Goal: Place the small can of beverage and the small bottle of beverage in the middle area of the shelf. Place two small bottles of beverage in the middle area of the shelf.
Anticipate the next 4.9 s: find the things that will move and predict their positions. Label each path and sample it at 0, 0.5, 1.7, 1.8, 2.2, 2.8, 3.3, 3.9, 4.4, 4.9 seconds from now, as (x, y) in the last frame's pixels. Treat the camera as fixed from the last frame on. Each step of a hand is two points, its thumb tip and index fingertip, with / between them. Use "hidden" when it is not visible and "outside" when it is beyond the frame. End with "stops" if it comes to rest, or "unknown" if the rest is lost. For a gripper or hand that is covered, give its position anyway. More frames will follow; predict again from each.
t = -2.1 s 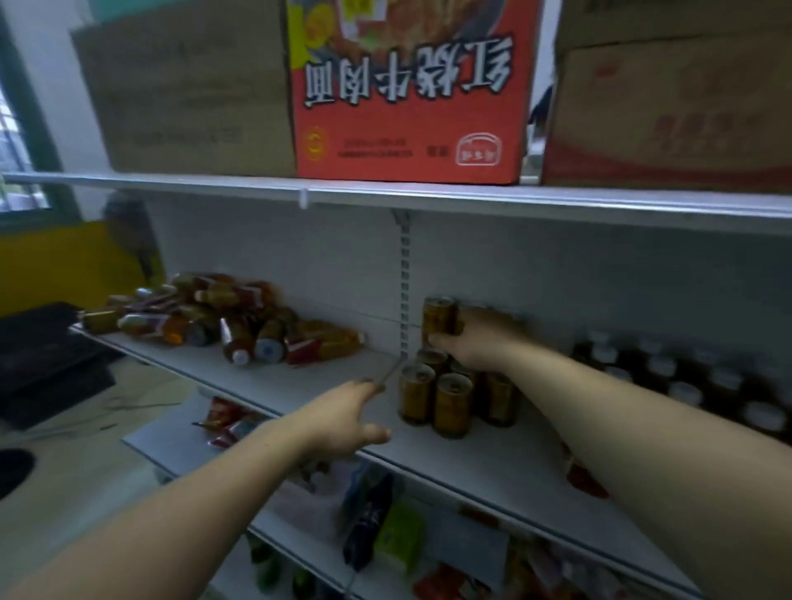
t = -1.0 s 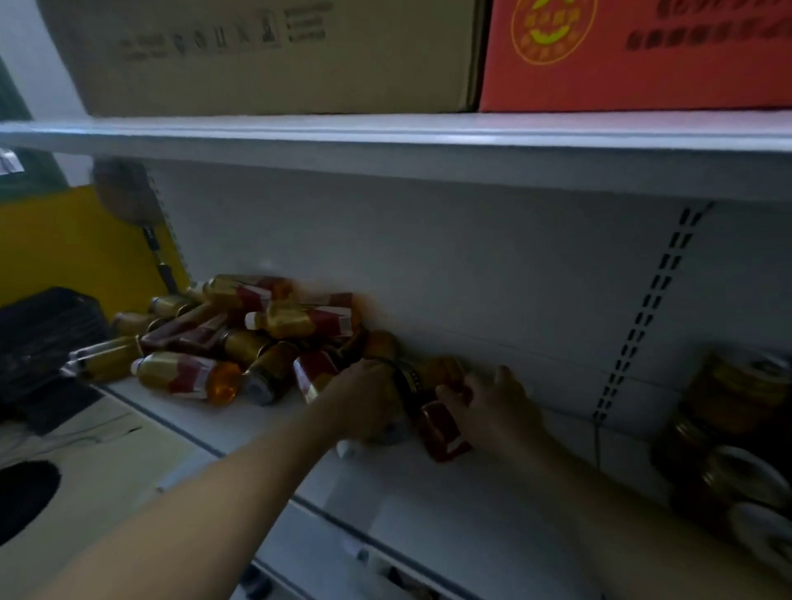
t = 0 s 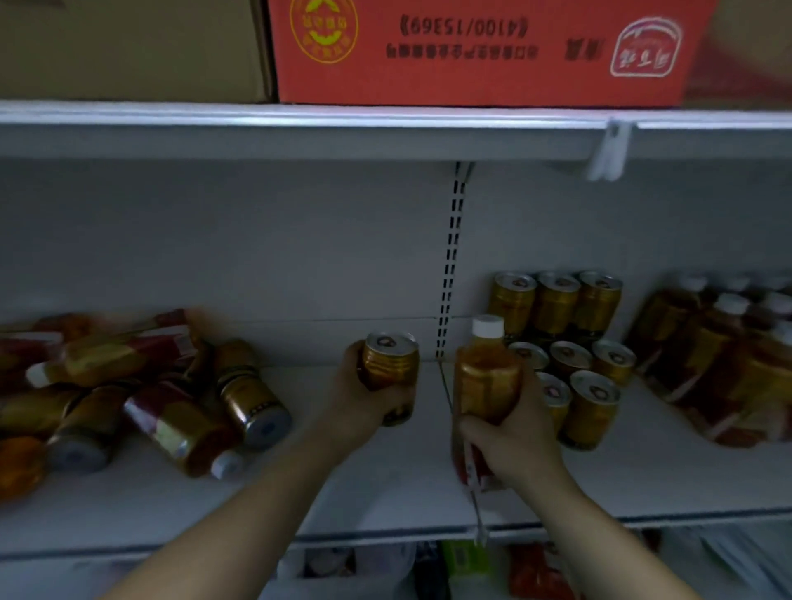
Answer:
small gold can: (390, 375) (509, 457) (633, 406) stops
small iced tea bottle: (485, 402) (630, 441) (746, 433) (746, 434) outside outside outside stops
left hand: (411, 394)/(387, 352) (540, 495)/(516, 443) (626, 416)/(608, 355) (633, 415)/(609, 353) (722, 461)/(684, 400) (748, 494)/(660, 438) (734, 486)/(664, 434) outside/(336, 583) outside outside
right hand: (458, 420)/(487, 359) (591, 445)/(652, 402) (746, 459)/(756, 387) (747, 458)/(752, 387) outside (790, 445)/outside outside (470, 472)/(470, 358) (76, 470)/(94, 396) (92, 391)/(87, 329)

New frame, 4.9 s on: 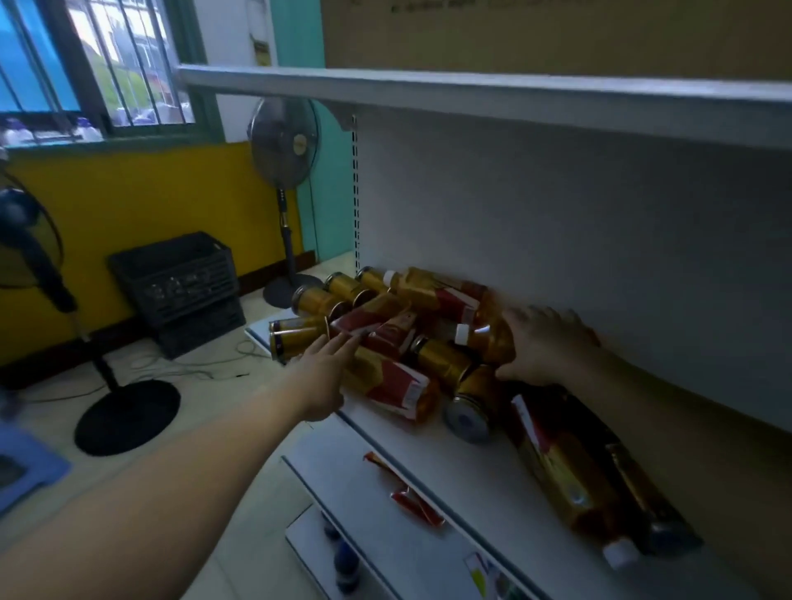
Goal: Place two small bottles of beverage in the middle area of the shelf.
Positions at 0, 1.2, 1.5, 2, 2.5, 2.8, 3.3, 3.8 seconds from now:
small iced tea bottle: (384, 380) (436, 374) outside hidden hidden hidden hidden hidden
small iced tea bottle: (507, 339) (656, 568) outside hidden hidden hidden hidden hidden
left hand: (342, 396)/(358, 327) (457, 383)/(446, 322) outside/(711, 543) unknown
right hand: (493, 372)/(503, 312) (655, 525)/(721, 530) outside unknown

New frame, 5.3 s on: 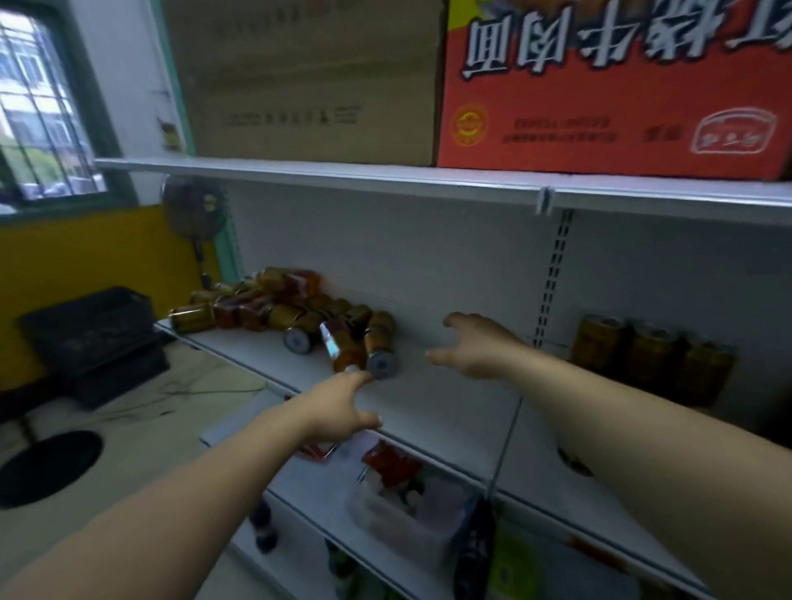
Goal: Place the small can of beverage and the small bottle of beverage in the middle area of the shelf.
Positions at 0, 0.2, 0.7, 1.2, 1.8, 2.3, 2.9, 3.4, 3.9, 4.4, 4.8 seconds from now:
small iced tea bottle: (340, 346) (340, 346) (347, 361) (366, 352) (421, 388) (517, 414) (528, 409) (576, 442) outside outside outside
small gold can: (380, 355) (380, 355) (380, 357) (415, 372) (489, 438) (623, 437) (605, 363) stops
left hand: (384, 416)/(371, 367) (341, 397)/(334, 358) (328, 358)/(355, 336) (351, 361)/(362, 322) (404, 404)/(415, 356) (520, 444)/(510, 384) (526, 443)/(523, 391) (594, 479)/(575, 423) outside outside outside
right hand: (421, 348)/(443, 313) (375, 351)/(392, 325) (357, 352)/(383, 338) (393, 380)/(422, 352) (456, 421)/(519, 419) (580, 432)/(656, 405) (578, 367)/(630, 344) (690, 384)/(728, 358) outside outside outside

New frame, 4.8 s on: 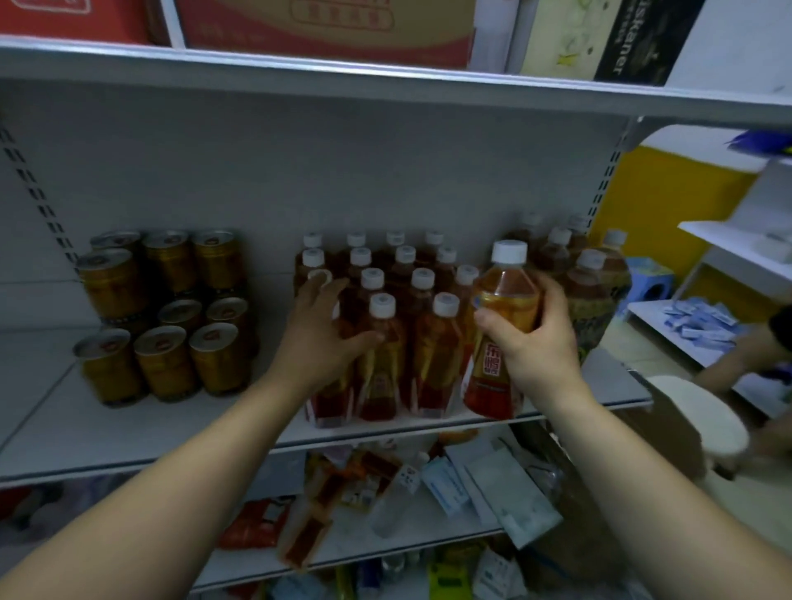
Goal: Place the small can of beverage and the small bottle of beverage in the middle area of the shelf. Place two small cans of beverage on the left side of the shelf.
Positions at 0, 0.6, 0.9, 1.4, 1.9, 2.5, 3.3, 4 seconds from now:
small iced tea bottle: (500, 332) (486, 352) stops
left hand: (382, 331)/(344, 274) (367, 335)/(333, 274) (351, 346)/(319, 309) (367, 356)/(350, 306) (190, 347)/(188, 303) outside outside outside
right hand: (475, 309)/(519, 272) (459, 344)/(494, 309) (461, 340)/(487, 305) (447, 328)/(460, 304) (218, 268)/(257, 225) outside outside outside

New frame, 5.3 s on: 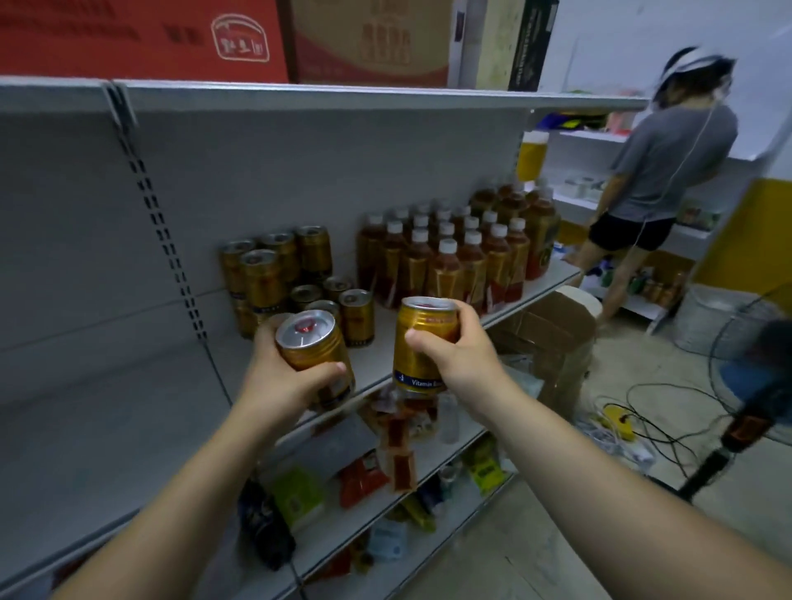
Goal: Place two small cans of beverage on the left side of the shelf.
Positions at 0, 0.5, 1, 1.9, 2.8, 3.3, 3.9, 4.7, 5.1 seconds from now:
small gold can: (316, 356) (300, 245) (304, 263) hidden hidden hidden hidden (301, 265) (301, 265)
small gold can: (424, 344) (351, 255) (327, 264) hidden hidden hidden hidden (337, 255) (337, 255)
small gold can: hidden hidden hidden hidden hidden hidden outside (297, 539) (367, 370)
small gold can: outside outside outside outside outside outside outside (449, 511) (458, 363)
left hand: (344, 363)/(296, 317) (320, 261)/(296, 227) (315, 279)/(288, 231) outside unknown
right hand: (405, 329)/(432, 298) (341, 261)/(344, 238) (326, 269)/(327, 239) outside outside outside outside (408, 509)/(471, 452) (420, 358)/(460, 321)

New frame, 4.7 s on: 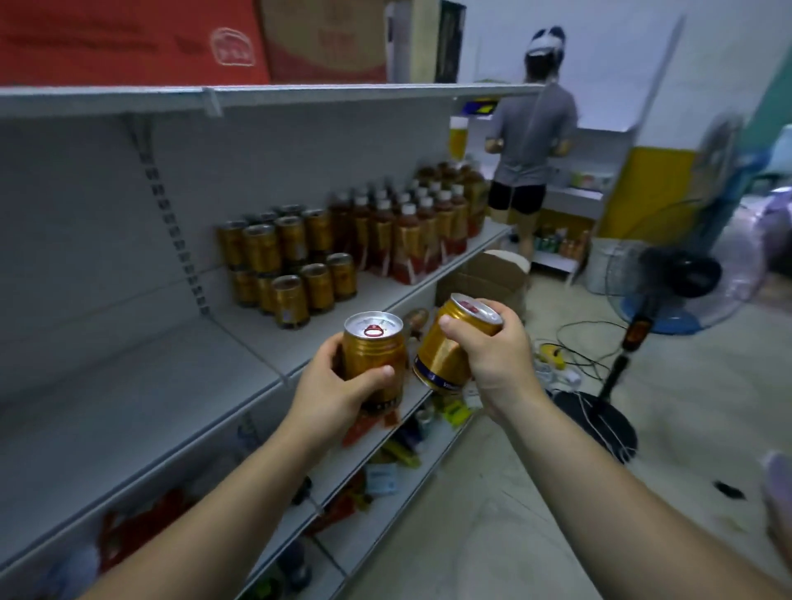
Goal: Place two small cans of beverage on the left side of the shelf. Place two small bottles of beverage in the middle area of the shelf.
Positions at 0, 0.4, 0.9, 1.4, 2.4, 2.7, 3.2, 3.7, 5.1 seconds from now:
small gold can: (374, 361) (381, 283) (297, 241) (299, 238) hidden hidden hidden hidden (244, 259)
small gold can: (455, 343) (441, 270) (342, 231) (320, 238) hidden hidden hidden hidden (272, 247)
small iced tea bottle: outside outside outside outside outside outside outside outside (233, 344)
small iced tea bottle: outside outside outside outside outside outside outside outside (334, 334)
left hand: (391, 371)/(366, 333) (396, 298)/(367, 270) (310, 259)/(283, 238) (301, 262)/(277, 239) outside outside outside outside (224, 358)/(236, 343)
right hand: (440, 320)/(465, 301) (417, 272)/(440, 245) (321, 242)/(329, 219) (306, 250)/(304, 218) outside outside outside outside (307, 330)/(322, 300)

